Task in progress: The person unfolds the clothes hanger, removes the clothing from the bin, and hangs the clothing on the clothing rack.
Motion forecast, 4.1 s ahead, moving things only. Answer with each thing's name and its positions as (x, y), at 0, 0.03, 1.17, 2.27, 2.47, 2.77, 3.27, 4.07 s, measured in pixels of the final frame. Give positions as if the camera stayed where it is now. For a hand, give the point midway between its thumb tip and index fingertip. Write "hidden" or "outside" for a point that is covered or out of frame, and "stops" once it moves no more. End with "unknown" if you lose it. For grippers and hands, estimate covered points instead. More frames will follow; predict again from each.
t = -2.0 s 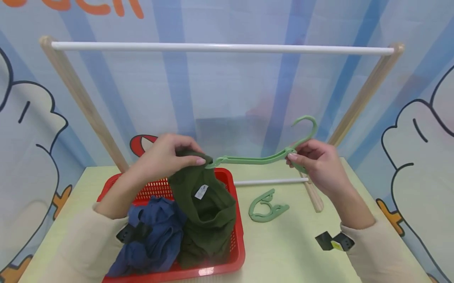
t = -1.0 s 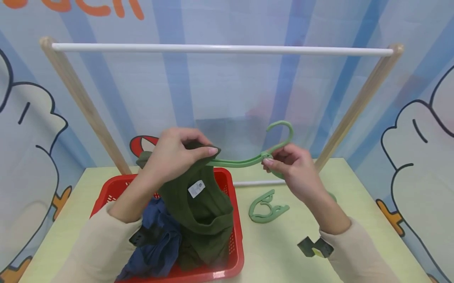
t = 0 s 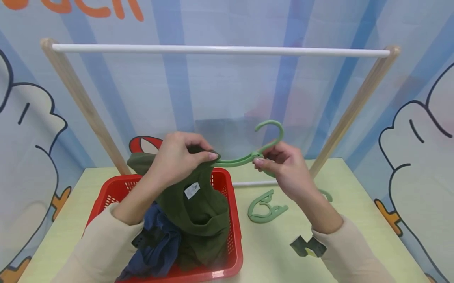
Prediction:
light green plastic hanger: (257, 156) (257, 156) (242, 154) (231, 147) (220, 141) (209, 138) (200, 133) hidden
dark green shirt: (199, 209) (199, 209) (211, 207) (209, 207) (206, 205) (204, 204) (203, 202) hidden
left hand: (216, 156) (216, 156) (234, 150) (213, 158) (204, 154) (196, 152) (186, 149) unknown
right hand: (253, 158) (253, 158) (239, 156) (247, 151) (251, 164) (243, 197) (238, 210) unknown

